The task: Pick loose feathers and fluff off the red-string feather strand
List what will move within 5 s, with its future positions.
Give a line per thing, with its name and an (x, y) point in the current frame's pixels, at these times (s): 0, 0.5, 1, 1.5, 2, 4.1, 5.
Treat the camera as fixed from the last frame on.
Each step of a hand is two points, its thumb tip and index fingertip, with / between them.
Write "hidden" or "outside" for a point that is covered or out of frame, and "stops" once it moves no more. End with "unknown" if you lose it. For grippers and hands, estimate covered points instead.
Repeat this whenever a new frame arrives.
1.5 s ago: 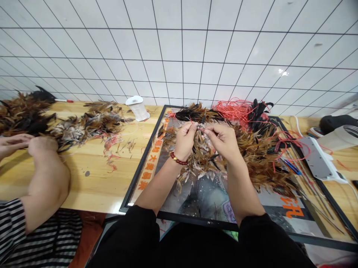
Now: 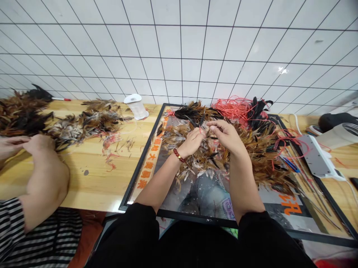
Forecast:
bunch of brown and black feathers: (208, 137) (207, 138) (205, 139) (203, 120) (207, 112) (203, 131) (204, 118)
left hand: (204, 133)/(202, 140) (206, 128)/(206, 135) (207, 130)/(204, 130) (201, 129)/(201, 131) (196, 127)/(200, 127) (196, 124)/(197, 132) (195, 123)/(191, 130)
right hand: (209, 127)/(206, 126) (208, 128)/(208, 131) (207, 128)/(206, 129) (203, 130)/(203, 131) (198, 128)/(204, 135) (210, 124)/(206, 126) (202, 130)/(199, 129)

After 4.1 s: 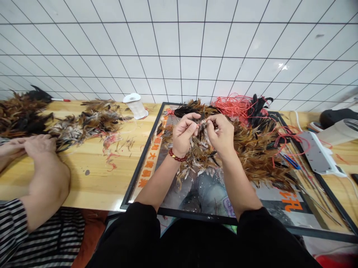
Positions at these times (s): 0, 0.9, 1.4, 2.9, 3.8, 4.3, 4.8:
bunch of brown and black feathers: (202, 130) (203, 116) (209, 111) (207, 115) (207, 120) (205, 125) (207, 127)
left hand: (195, 122)/(196, 130) (194, 121)/(191, 128) (201, 123)/(193, 120) (201, 124)/(190, 118) (204, 125)/(199, 121) (202, 121)/(199, 120) (203, 121)/(201, 124)
right hand: (209, 122)/(206, 124) (201, 128)/(199, 127) (202, 124)/(203, 125) (202, 126)/(205, 128) (202, 124)/(207, 112) (209, 123)/(206, 125) (215, 122)/(212, 124)

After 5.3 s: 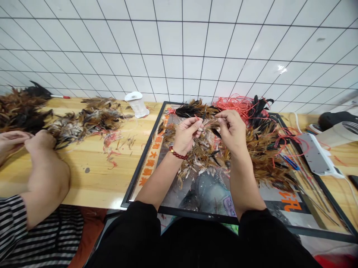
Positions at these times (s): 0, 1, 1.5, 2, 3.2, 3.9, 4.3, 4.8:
bunch of brown and black feathers: (211, 126) (208, 131) (207, 137) (206, 136) (208, 136) (207, 131) stops
left hand: (206, 121)/(201, 121) (207, 125)/(203, 124) (211, 131)/(208, 129) (205, 127)/(202, 123) (210, 127)/(204, 129) (210, 125)/(203, 127) (210, 127)/(200, 126) (208, 130)/(202, 122)
right hand: (219, 119)/(215, 118) (213, 123)/(212, 127) (210, 125)/(209, 130) (212, 125)/(211, 130) (206, 131)/(201, 128) (210, 127)/(209, 130) (211, 128)/(211, 131) (214, 125)/(205, 122)

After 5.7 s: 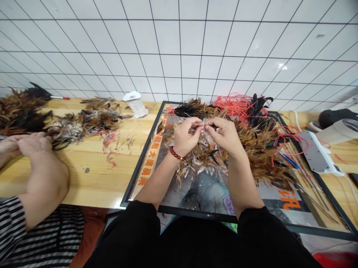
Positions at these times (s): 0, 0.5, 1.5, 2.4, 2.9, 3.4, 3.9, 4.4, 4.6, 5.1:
bunch of brown and black feathers: (210, 121) (207, 125) (205, 126) (206, 114) (273, 143) (250, 181) hidden hidden hidden hidden
left hand: (200, 127)/(201, 122) (201, 127)/(197, 120) (206, 127)/(197, 133) (209, 129)/(200, 127) (212, 137)/(209, 132) (198, 122)/(195, 120) (173, 113)/(171, 110) (166, 108)/(163, 109) (168, 110)/(165, 111) (177, 111)/(173, 112)
right hand: (207, 127)/(204, 129) (210, 123)/(207, 125) (211, 122)/(206, 123) (204, 132)/(211, 122) (264, 146)/(265, 145) (257, 182)/(256, 185) (307, 149)/(307, 149) (200, 133)/(196, 134) (200, 142)/(199, 145) (200, 144)/(203, 147)

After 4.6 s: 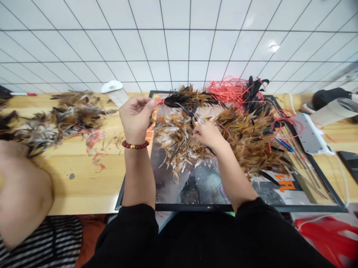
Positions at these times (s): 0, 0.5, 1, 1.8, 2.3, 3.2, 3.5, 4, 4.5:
small tuft of brown feathers: hidden hidden hidden (193, 131) (199, 129) (196, 126) (196, 123) (181, 100) (192, 114)
left hand: (156, 101)/(152, 102) (166, 100)/(161, 103) (162, 97)/(155, 100) (184, 109)/(181, 111) (198, 130)/(198, 130) (199, 125)/(197, 126) (193, 124)/(193, 125) (186, 110)/(181, 109) (196, 114)/(194, 117)
right hand: (195, 135)/(194, 137) (195, 136)/(198, 139) (190, 143)/(194, 138) (202, 131)/(198, 129) (200, 129)/(198, 129) (198, 122)/(197, 123) (203, 115)/(201, 117) (193, 136)/(191, 137) (198, 116)/(202, 120)

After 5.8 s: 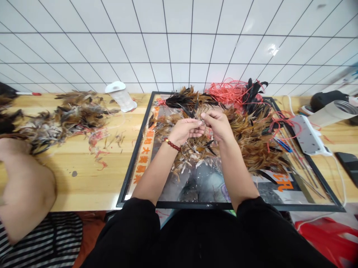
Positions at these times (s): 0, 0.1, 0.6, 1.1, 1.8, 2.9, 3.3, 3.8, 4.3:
small tuft of brown feathers: (198, 119) (196, 117) (193, 111) (187, 103) (198, 127) (199, 124) (193, 106) (187, 102) (182, 99)
left hand: (204, 122)/(203, 124) (205, 123)/(203, 125) (200, 118)/(199, 120) (189, 113)/(188, 112) (200, 128)/(198, 128) (201, 126)/(199, 126) (198, 119)/(196, 119) (193, 114)/(191, 115) (186, 112)/(186, 111)
right hand: (200, 114)/(204, 121) (199, 116)/(202, 121) (197, 125)/(198, 110) (199, 141)/(196, 143) (205, 126)/(202, 126) (202, 123)/(200, 126) (203, 122)/(203, 113) (208, 134)/(203, 135) (200, 136)/(196, 139)

